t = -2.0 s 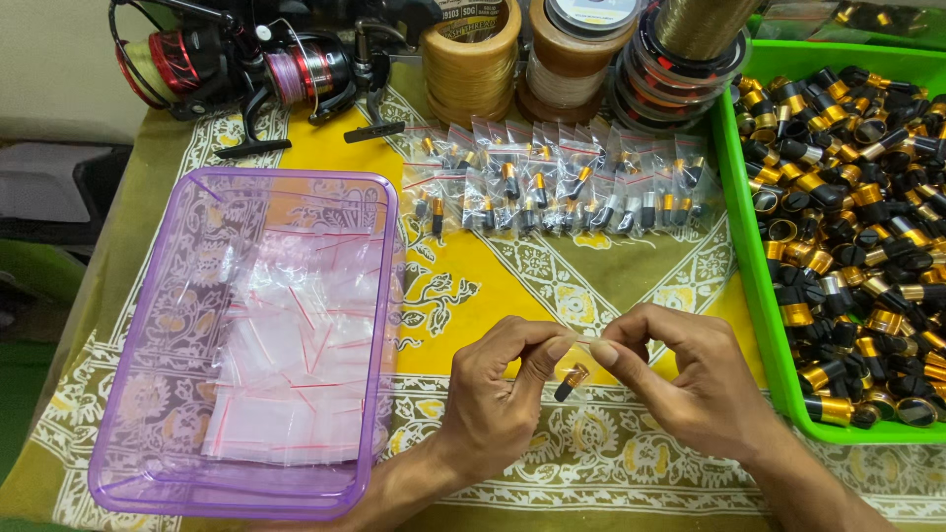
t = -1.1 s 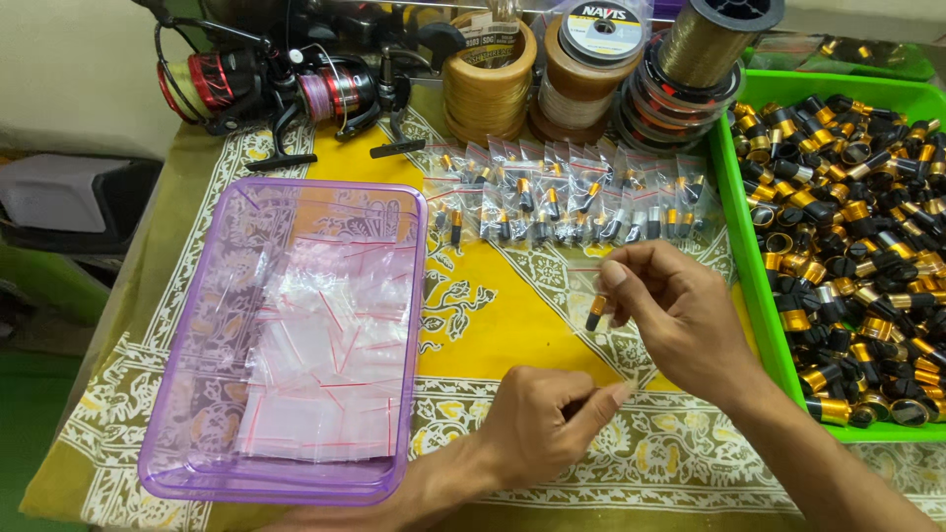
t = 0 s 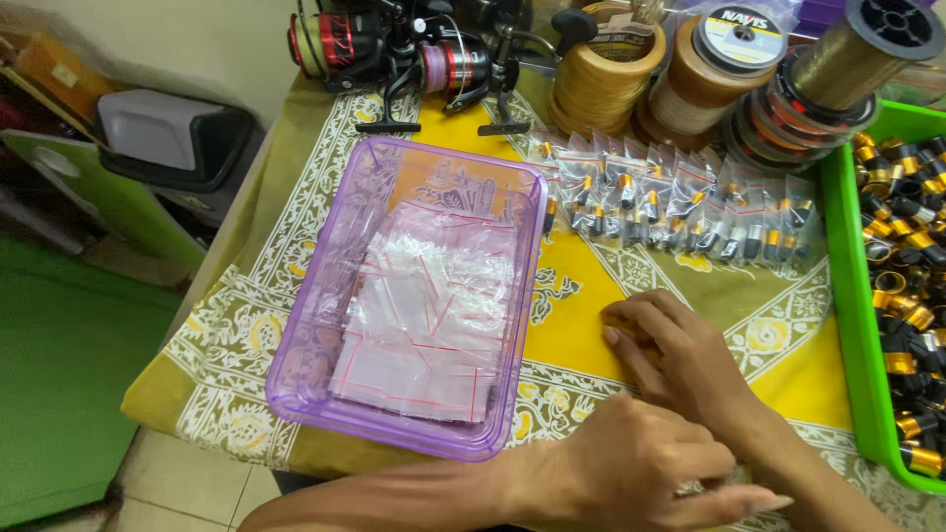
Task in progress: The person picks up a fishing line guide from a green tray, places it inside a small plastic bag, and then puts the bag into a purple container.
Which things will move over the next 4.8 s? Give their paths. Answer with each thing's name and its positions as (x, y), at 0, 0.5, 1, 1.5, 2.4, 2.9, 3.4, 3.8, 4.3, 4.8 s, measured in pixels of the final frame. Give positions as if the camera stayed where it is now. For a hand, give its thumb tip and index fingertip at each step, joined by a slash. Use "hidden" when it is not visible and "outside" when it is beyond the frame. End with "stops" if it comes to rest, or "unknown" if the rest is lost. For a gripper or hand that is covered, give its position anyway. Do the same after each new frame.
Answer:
small clear zip bag: hidden hidden hidden hidden hidden hidden (448, 277) (642, 431) (748, 392) (738, 355)
left hand: (769, 505)/(697, 482) (446, 269)/(478, 279) (424, 263)/(450, 266) (410, 256)/(383, 283) (436, 279)/(394, 276) (429, 326)/(414, 277) (445, 279)/(429, 276) (607, 432)/(639, 420) (755, 412)/(736, 409) (737, 369)/(730, 370)
right hand: (610, 332)/(610, 313) (611, 337)/(608, 319) (612, 341)/(608, 321) (612, 342)/(607, 319) (612, 345)/(608, 322) (612, 347)/(606, 324) (612, 346)/(608, 325) (644, 351)/(634, 327) (770, 407)/(765, 388) (756, 355)/(750, 360)

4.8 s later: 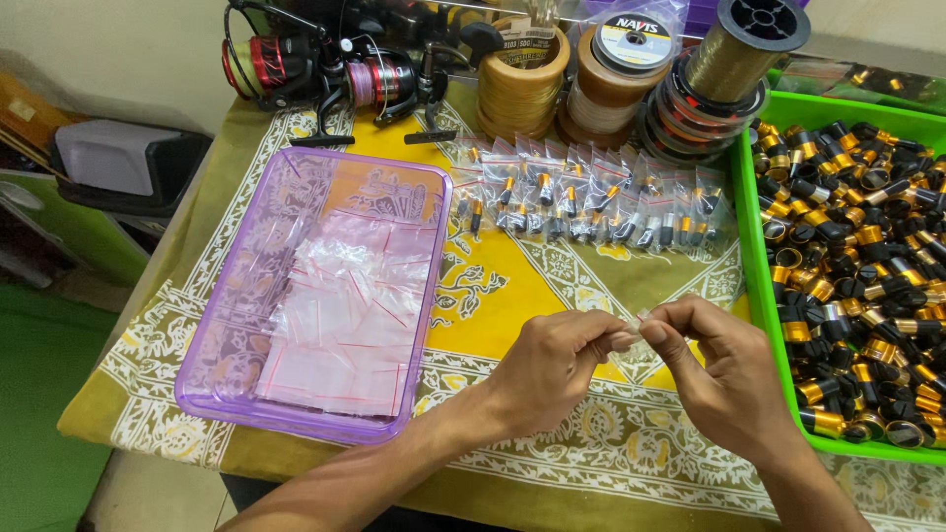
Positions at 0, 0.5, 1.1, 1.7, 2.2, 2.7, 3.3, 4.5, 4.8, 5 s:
small clear zip bag: (631, 331) (628, 341) (628, 346) (624, 354) (625, 364) (617, 356) (614, 353) (611, 348) (609, 344) (608, 340)
black and gold line guide: hidden hidden hidden hidden hidden hidden hidden outside (800, 348) (671, 333)
left hand: (625, 343)/(622, 346) (618, 352)/(612, 373) (617, 351)/(632, 355) (635, 380)/(633, 338) (643, 390)/(640, 343) (638, 382)/(629, 336) (632, 379)/(623, 335) (636, 375)/(626, 328) (633, 369)/(622, 318) (631, 365)/(623, 316)
right hand: (649, 330)/(648, 337) (644, 344)/(628, 329) (650, 351)/(643, 339) (637, 375)/(619, 352) (664, 413)/(656, 365) outside (935, 414)/(930, 401) outside (795, 372)/(790, 332) (674, 352)/(678, 317)

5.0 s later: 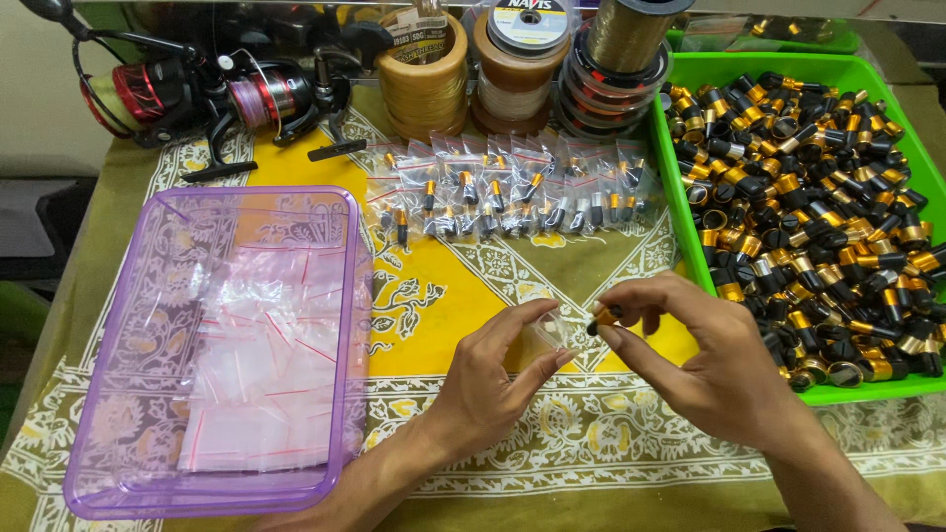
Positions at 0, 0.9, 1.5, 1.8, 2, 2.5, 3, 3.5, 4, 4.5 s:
small clear zip bag: (542, 335) (532, 334) (542, 340) (541, 343) (542, 344) (545, 327) (544, 315) (570, 172) (572, 164) (558, 164)
black and gold line guide: (600, 319) (530, 337) (540, 347) (539, 351) (543, 356) (537, 340) (541, 328) (571, 183) (565, 168) (559, 167)
left hand: (567, 357)/(555, 307) (557, 345)/(537, 291) (531, 320)/(536, 317) (531, 325)/(534, 327) (529, 326)/(532, 333) (542, 340)/(534, 316) (517, 323)/(522, 322) (544, 351)/(535, 333) (554, 363)/(542, 340) (563, 402)/(555, 372)
right hand: (605, 339)/(604, 301) (555, 328)/(552, 326) (562, 325)/(562, 324) (548, 333)/(546, 326) (550, 333)/(551, 333) (564, 322)/(571, 324) (568, 320)/(563, 296) (570, 181)/(579, 171) (557, 166)/(583, 145) (494, 322)/(500, 307)

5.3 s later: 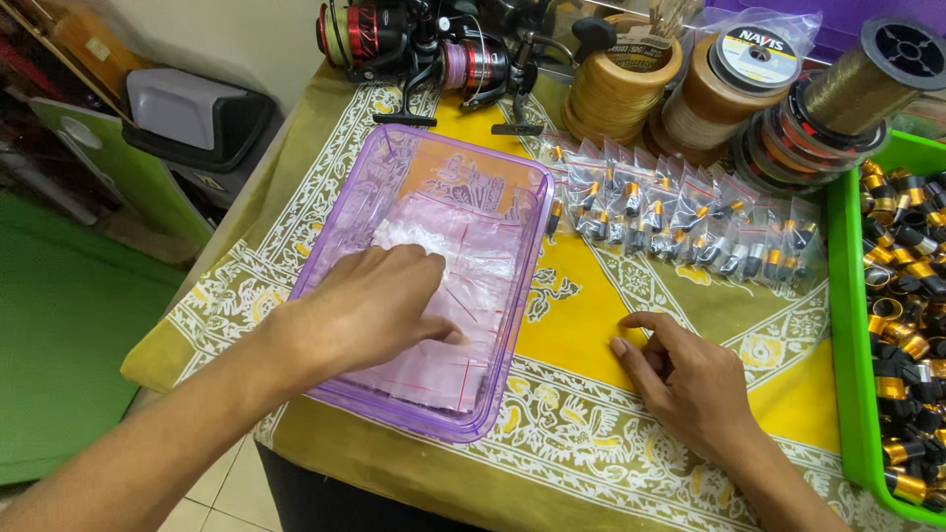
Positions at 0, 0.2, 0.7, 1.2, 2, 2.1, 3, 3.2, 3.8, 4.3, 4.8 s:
small clear zip bag: hidden (448, 304) (485, 278) (705, 424) (710, 358) (707, 352) (715, 350) (711, 347) (706, 347) (691, 358) (690, 360)
left hand: (457, 337)/(416, 300) (439, 322)/(415, 313) (501, 300)/(475, 295) (711, 454)/(706, 421) (720, 360)/(708, 372) (715, 359)/(712, 369) (699, 354)/(698, 378) (702, 354)/(713, 362) (706, 350)/(712, 343) (711, 381)/(710, 336) (720, 377)/(709, 335)
right hand: (619, 346)/(626, 327) (618, 348)/(626, 327) (620, 354)/(626, 330) (725, 351)/(682, 345) (721, 341)/(724, 360) (724, 337)/(725, 363) (781, 338)/(735, 316) (730, 357)/(723, 338) (726, 360)/(707, 360) (697, 371)/(687, 366) (785, 382)/(768, 346)

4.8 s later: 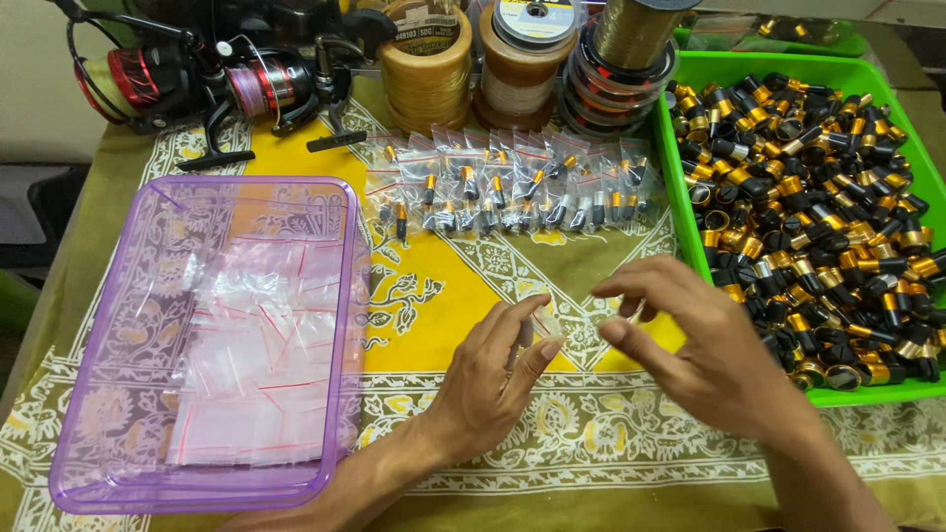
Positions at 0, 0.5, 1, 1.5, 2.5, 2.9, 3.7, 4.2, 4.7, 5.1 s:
small clear zip bag: (529, 331) (542, 327) (549, 338) (551, 332) (536, 330) (518, 328) (544, 327) (548, 331) (540, 334) (539, 336)
black and gold line guide: hidden hidden hidden (816, 287) (588, 316) (511, 339) (543, 334) (545, 337) (539, 345) (537, 348)
left hand: (551, 341)/(547, 298) (547, 343)/(547, 303) (562, 360)/(554, 314) (556, 354)/(554, 309) (554, 351)/(545, 291) (538, 336)/(528, 281) (534, 321)/(537, 320) (538, 325)/(540, 328) (532, 323)/(537, 331) (538, 327)/(545, 319)
right hand: (604, 329)/(593, 295) (866, 264)/(851, 252) (845, 313)/(832, 294) (836, 299)/(810, 283) (599, 333)/(596, 307) (540, 333)/(543, 309) (561, 325)/(562, 304) (561, 330)/(567, 313) (547, 327)/(550, 332) (548, 330)/(550, 329)

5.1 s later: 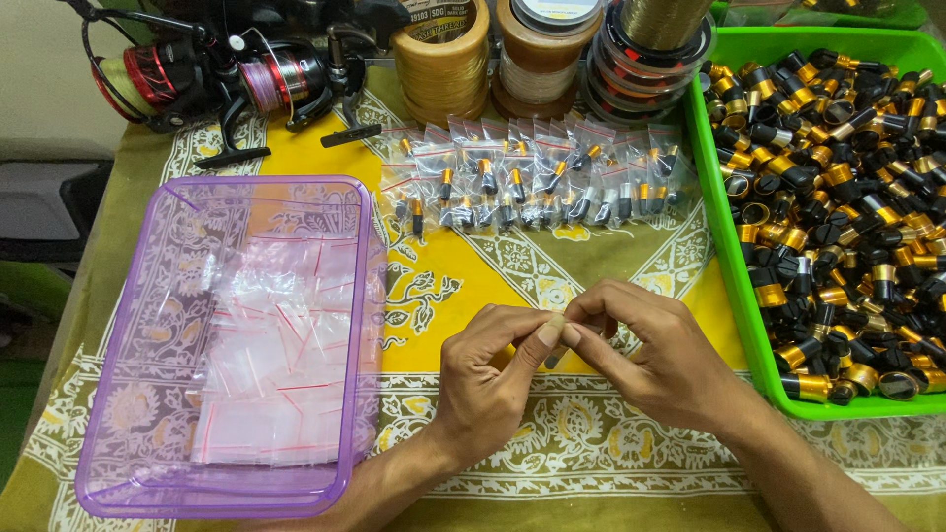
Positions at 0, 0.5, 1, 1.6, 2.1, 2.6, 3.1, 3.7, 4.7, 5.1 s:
small clear zip bag: (557, 343) (550, 351) (548, 348) (553, 326) (571, 299) (626, 168) (629, 152) (616, 155) stops
black and gold line guide: (556, 355) (547, 364) (545, 359) (555, 344) (570, 311) (629, 178) (631, 155) (617, 158) stops
left hand: (556, 332)/(564, 323) (547, 329)/(553, 325) (538, 324)/(541, 318) (556, 334)/(552, 299) (565, 349)/(536, 287) (559, 365)/(544, 314) (560, 367)/(550, 322) (564, 375)/(562, 339) outside (267, 430)/(276, 414)
right hand: (567, 334)/(569, 332) (565, 338)/(568, 337) (576, 331)/(587, 337) (576, 314)/(564, 299) (586, 290)/(578, 285) (641, 143)/(636, 152) (638, 135)/(646, 127) (545, 271)/(559, 246) (524, 332)/(520, 298) (525, 339)/(520, 302)

